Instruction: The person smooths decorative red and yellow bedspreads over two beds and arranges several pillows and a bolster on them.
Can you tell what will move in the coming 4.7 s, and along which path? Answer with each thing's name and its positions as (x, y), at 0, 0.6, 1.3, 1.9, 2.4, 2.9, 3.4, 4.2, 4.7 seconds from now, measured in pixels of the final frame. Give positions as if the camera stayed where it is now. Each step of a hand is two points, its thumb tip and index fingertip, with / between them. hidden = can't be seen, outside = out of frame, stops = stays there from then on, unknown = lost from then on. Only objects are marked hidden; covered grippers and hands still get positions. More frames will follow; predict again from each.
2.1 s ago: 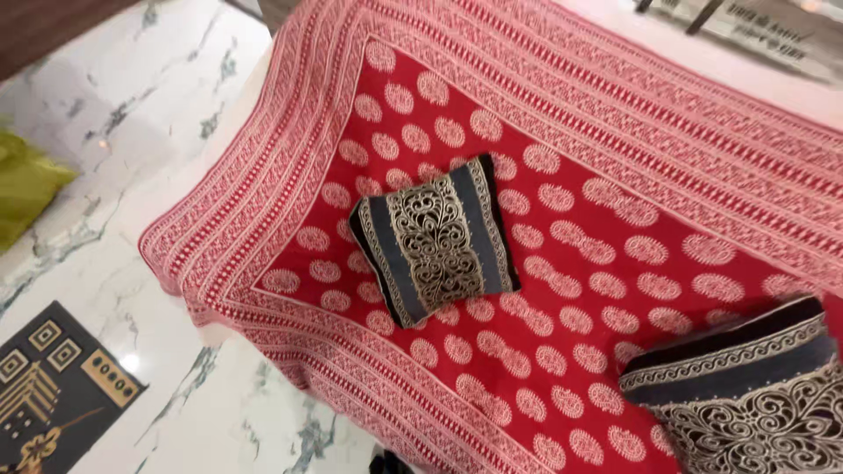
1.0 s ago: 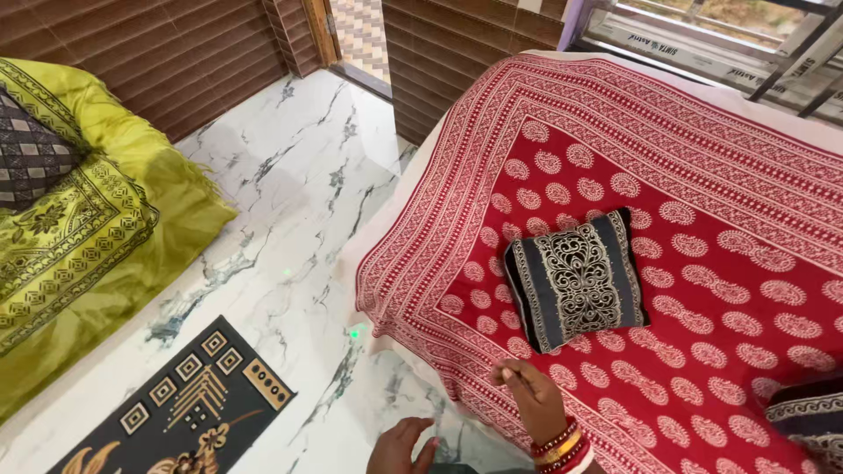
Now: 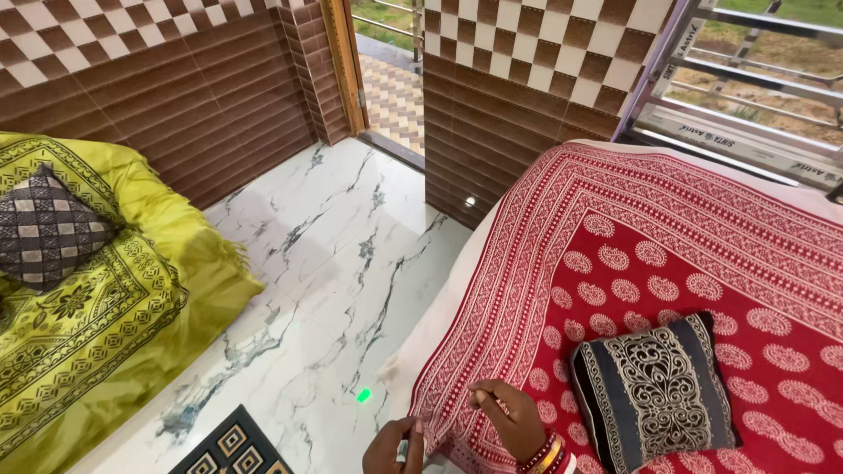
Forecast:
red and white patterned bedspread: (738, 342) (738, 342) (738, 342) (738, 342) (738, 342) (738, 342) (738, 342) (631, 307) (633, 318)
left hand: (417, 424)/(413, 423) (394, 348)/(415, 336) (324, 255)/(334, 252) (318, 283)/(323, 278) (371, 244)/(381, 236) (438, 226)/(443, 230) (490, 246)/(492, 249) (539, 280)/(551, 290) (518, 276)/(536, 283)
right hand: (483, 393)/(473, 386) (479, 334)/(471, 333) (368, 266)/(367, 266) (371, 246)/(372, 248) (425, 246)/(426, 248) (484, 286)/(488, 287) (453, 311)/(457, 315) (530, 282)/(549, 297) (490, 339)/(498, 365)

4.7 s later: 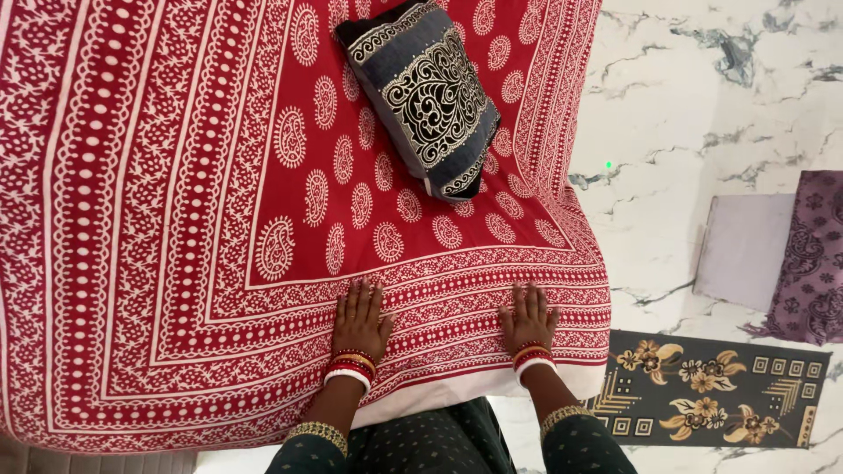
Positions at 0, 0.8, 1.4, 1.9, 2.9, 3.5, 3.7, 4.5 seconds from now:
red and white patterned bedspread: (356, 132) (366, 147) (377, 81) (337, 76) (307, 111) (325, 125) (331, 129) (325, 115)
left hand: (390, 315)/(377, 283) (394, 388)/(375, 352) (392, 405)/(372, 392) (250, 379)/(238, 370) (232, 372)/(211, 348) (230, 372)/(209, 350) (240, 374)/(219, 351) (110, 345)/(65, 333)
right hand: (500, 306)/(516, 281) (426, 367)/(413, 340) (570, 385)/(569, 352) (464, 290)/(466, 265) (316, 412)/(323, 369) (327, 413)/(316, 375) (319, 404)/(310, 371) (317, 361)/(310, 328)

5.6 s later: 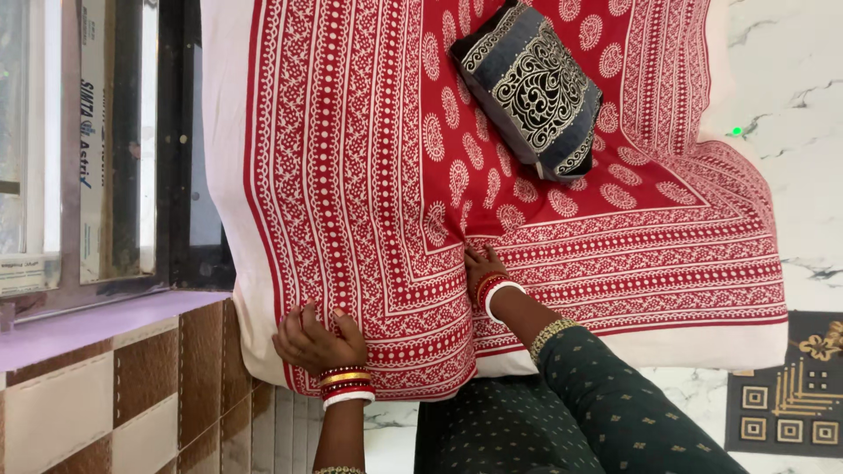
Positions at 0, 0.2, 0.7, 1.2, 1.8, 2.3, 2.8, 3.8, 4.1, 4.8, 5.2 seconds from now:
red and white patterned bedspread: (454, 118) (453, 119) (455, 112) (456, 123) (459, 109) (466, 99) (468, 92) outside outside outside outside
left hand: (334, 313)/(311, 306) (336, 313)/(311, 306) (336, 314)/(313, 307) (336, 313)/(310, 304) (335, 311)/(311, 301) (339, 312)/(311, 302) (336, 307)/(312, 300) (470, 391)/(460, 399) (611, 406)/(588, 388) (723, 387)/(704, 367) (734, 335)/(722, 311)
right hand: (467, 295)/(452, 259) (469, 269)/(463, 261) (467, 249)/(458, 226) (478, 301)/(471, 271) (474, 367)/(466, 347) (480, 377)/(470, 350) (463, 377)/(455, 354) (671, 421)/(664, 403) outside (753, 432)/(739, 418) (757, 385)/(731, 365)

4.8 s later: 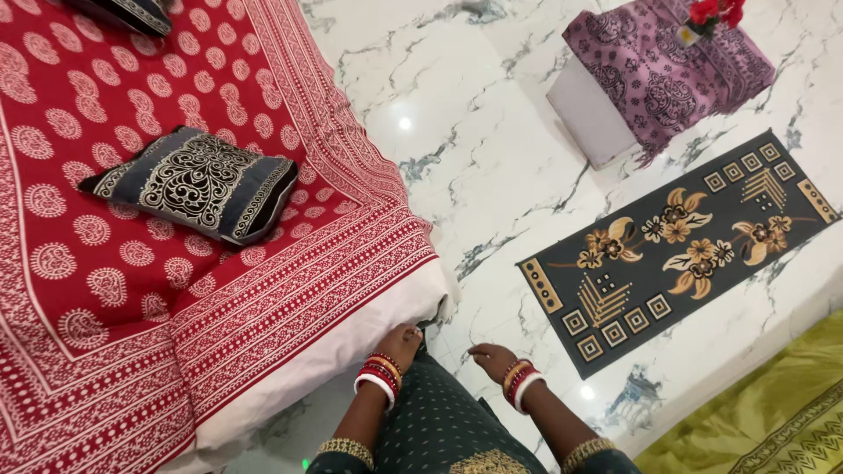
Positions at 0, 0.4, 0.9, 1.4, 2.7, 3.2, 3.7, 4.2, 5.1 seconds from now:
red and white patterned bedspread: (165, 105) (166, 93) (172, 78) (183, 97) (185, 70) (154, 54) (241, 91) (258, 106) (265, 145)
left hand: (421, 335)/(414, 327) (414, 291)/(406, 277) (423, 280)/(418, 267) (456, 293)/(453, 294) (479, 264)/(468, 273) (433, 219)/(422, 232) (450, 221)/(447, 233) (475, 258)/(475, 265) (466, 295)/(457, 300)
right hand: (474, 357)/(469, 353) (463, 319)/(450, 313) (469, 303)/(465, 308) (468, 313)/(463, 312) (536, 233)/(530, 238) (503, 129)/(499, 137) (473, 139)/(470, 146) (476, 165)/(477, 170) (464, 223)/(465, 225)

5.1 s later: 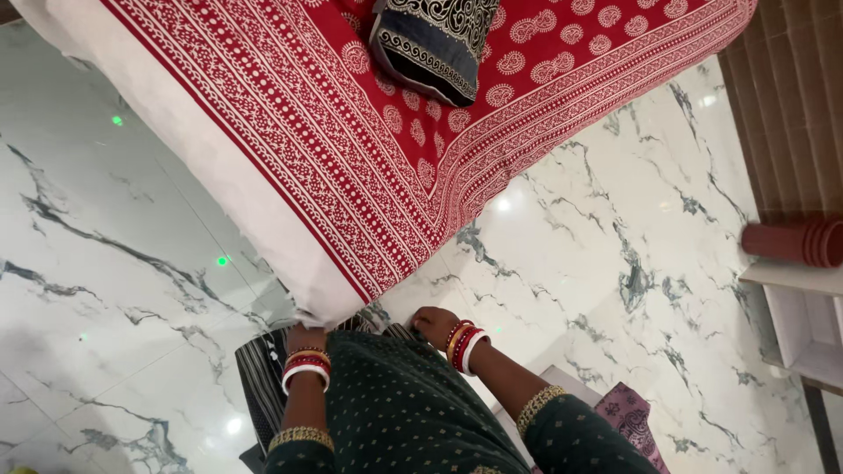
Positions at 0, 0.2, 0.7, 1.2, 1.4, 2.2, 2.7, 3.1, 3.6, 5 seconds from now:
red and white patterned bedspread: (494, 66) (497, 67) (508, 55) (503, 44) (505, 37) (475, 21) (429, 35) (428, 25) (415, 21) outside
left hand: (328, 328)/(321, 317) (282, 341)/(280, 352) (248, 318)/(239, 319) (281, 267)/(293, 272) (267, 284)/(272, 285) (292, 277)/(280, 267) (303, 278)/(303, 265) (315, 269)/(317, 264) (290, 253)/(300, 248) (275, 238)/(260, 251)
right hand: (417, 324)/(415, 323) (407, 314)/(403, 313) (408, 314)/(405, 315) (416, 327)/(414, 329) (410, 333)/(407, 332) (317, 298)/(290, 273) (318, 290)/(293, 273) (321, 289)/(297, 271) (323, 287)/(298, 270) (354, 303)/(321, 278)

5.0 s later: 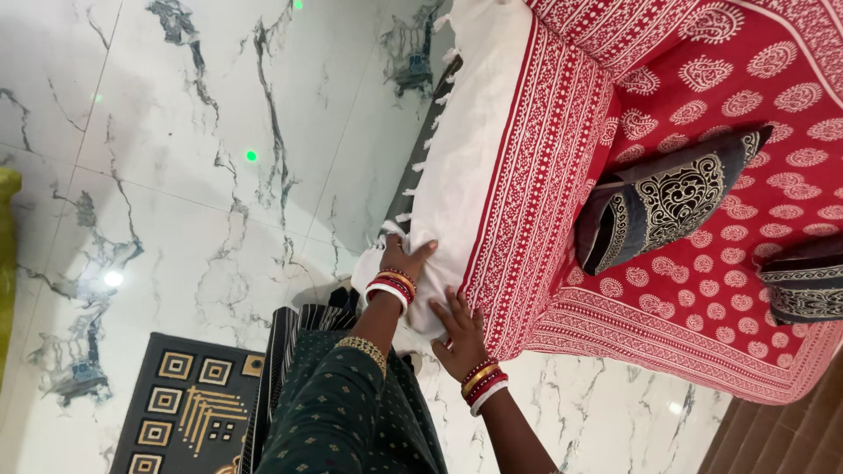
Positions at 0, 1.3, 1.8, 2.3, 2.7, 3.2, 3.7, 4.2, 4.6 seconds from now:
red and white patterned bedspread: (718, 217) (735, 264) stops
left hand: (435, 243)/(402, 233) (367, 283)/(351, 260) outside/(484, 472) outside outside outside outside outside outside
right hand: (435, 341)/(433, 300) (466, 428)/(474, 399) outside outside outside outside outside outside outside

